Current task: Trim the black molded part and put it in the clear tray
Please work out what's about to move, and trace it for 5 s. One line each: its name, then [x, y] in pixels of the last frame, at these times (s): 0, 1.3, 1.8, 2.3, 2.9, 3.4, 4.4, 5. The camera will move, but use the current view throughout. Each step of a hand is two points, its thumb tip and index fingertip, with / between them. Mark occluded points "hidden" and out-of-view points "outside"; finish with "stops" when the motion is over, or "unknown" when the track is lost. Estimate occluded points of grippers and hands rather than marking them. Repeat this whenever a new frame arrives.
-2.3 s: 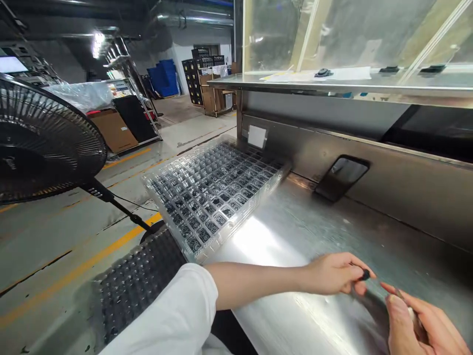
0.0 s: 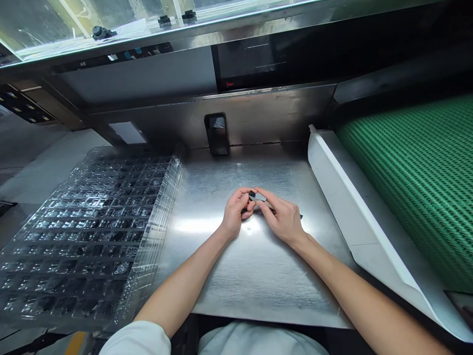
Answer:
small black molded part: [252, 194] [252, 195] [254, 201] [245, 199] [248, 205] [252, 206] [253, 201] [252, 197]
slim metal utility knife: [268, 203] [270, 200] [276, 202] [253, 218] [276, 210] [269, 209] [274, 204] [269, 204]
left hand: [252, 193]/[255, 193] [253, 192]/[256, 194] [256, 194]/[258, 198] [244, 190]/[245, 196] [253, 196]/[253, 199] [255, 194]/[254, 203] [255, 198]/[258, 197] [253, 196]/[254, 193]
right hand: [260, 201]/[256, 189] [262, 200]/[260, 192] [266, 198]/[265, 192] [244, 218]/[243, 209] [258, 203]/[262, 200] [256, 205]/[256, 204] [263, 199]/[262, 190] [260, 201]/[255, 189]

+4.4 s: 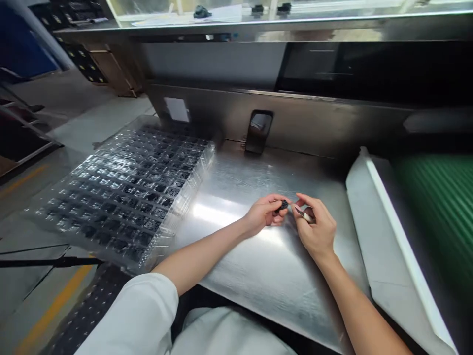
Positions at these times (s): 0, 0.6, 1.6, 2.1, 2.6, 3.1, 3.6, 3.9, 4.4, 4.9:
slim metal utility knife: [305, 215] [298, 213] [298, 214] [301, 214] [311, 215] [311, 211] [301, 216] [294, 212] [298, 215] [331, 209]
left hand: [288, 203]/[289, 203] [285, 200]/[286, 198] [284, 200]/[285, 199] [284, 199]/[284, 198] [288, 198]/[283, 198] [291, 177]/[272, 183] [184, 117]/[179, 118] [185, 123]/[181, 123] [178, 123]/[181, 119] [240, 153]/[238, 158]
right hand: [295, 206]/[295, 197] [290, 207]/[287, 195] [290, 208]/[287, 197] [292, 207]/[288, 197] [301, 206]/[296, 196] [303, 206]/[301, 193] [290, 211]/[284, 204] [289, 210]/[283, 206] [289, 208]/[284, 206] [327, 204]/[317, 196]

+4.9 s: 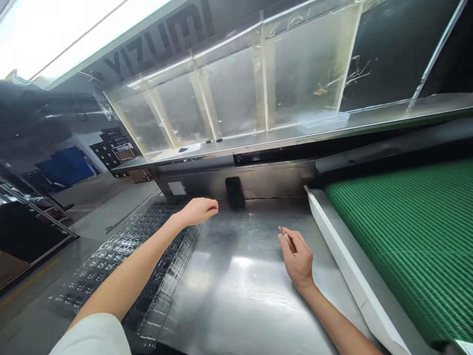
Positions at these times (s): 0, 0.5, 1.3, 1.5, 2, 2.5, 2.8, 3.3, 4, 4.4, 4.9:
slim metal utility knife: [288, 240] [297, 232] [283, 228] [283, 228] [281, 232] [284, 236] [284, 240] [290, 237] [247, 143] [226, 124] [219, 130]
left hand: [215, 211]/[216, 214] [276, 248]/[267, 256] [268, 244]/[264, 254] [269, 244]/[265, 255] [271, 243]/[266, 256] stops
right hand: [282, 236]/[278, 231] [291, 231]/[287, 227] [277, 231]/[277, 230] [277, 232]/[276, 232] [278, 232]/[274, 231] [279, 233]/[274, 228] [284, 234]/[280, 225] [274, 238]/[282, 231] [235, 141]/[234, 128] [215, 125]/[214, 123] [211, 133]/[208, 131]

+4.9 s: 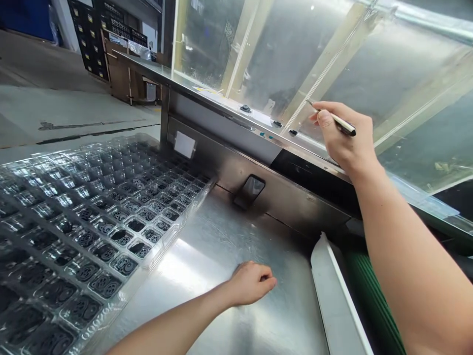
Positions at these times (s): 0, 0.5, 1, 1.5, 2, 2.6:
slim metal utility knife: [336, 120] [340, 119] [340, 124] [348, 122] [341, 122] [355, 117]
right hand: [320, 115]/[311, 109] [324, 113]/[311, 112] [315, 118]/[310, 119] [329, 103]/[315, 116] [321, 116]/[312, 115] [343, 108]/[329, 106]

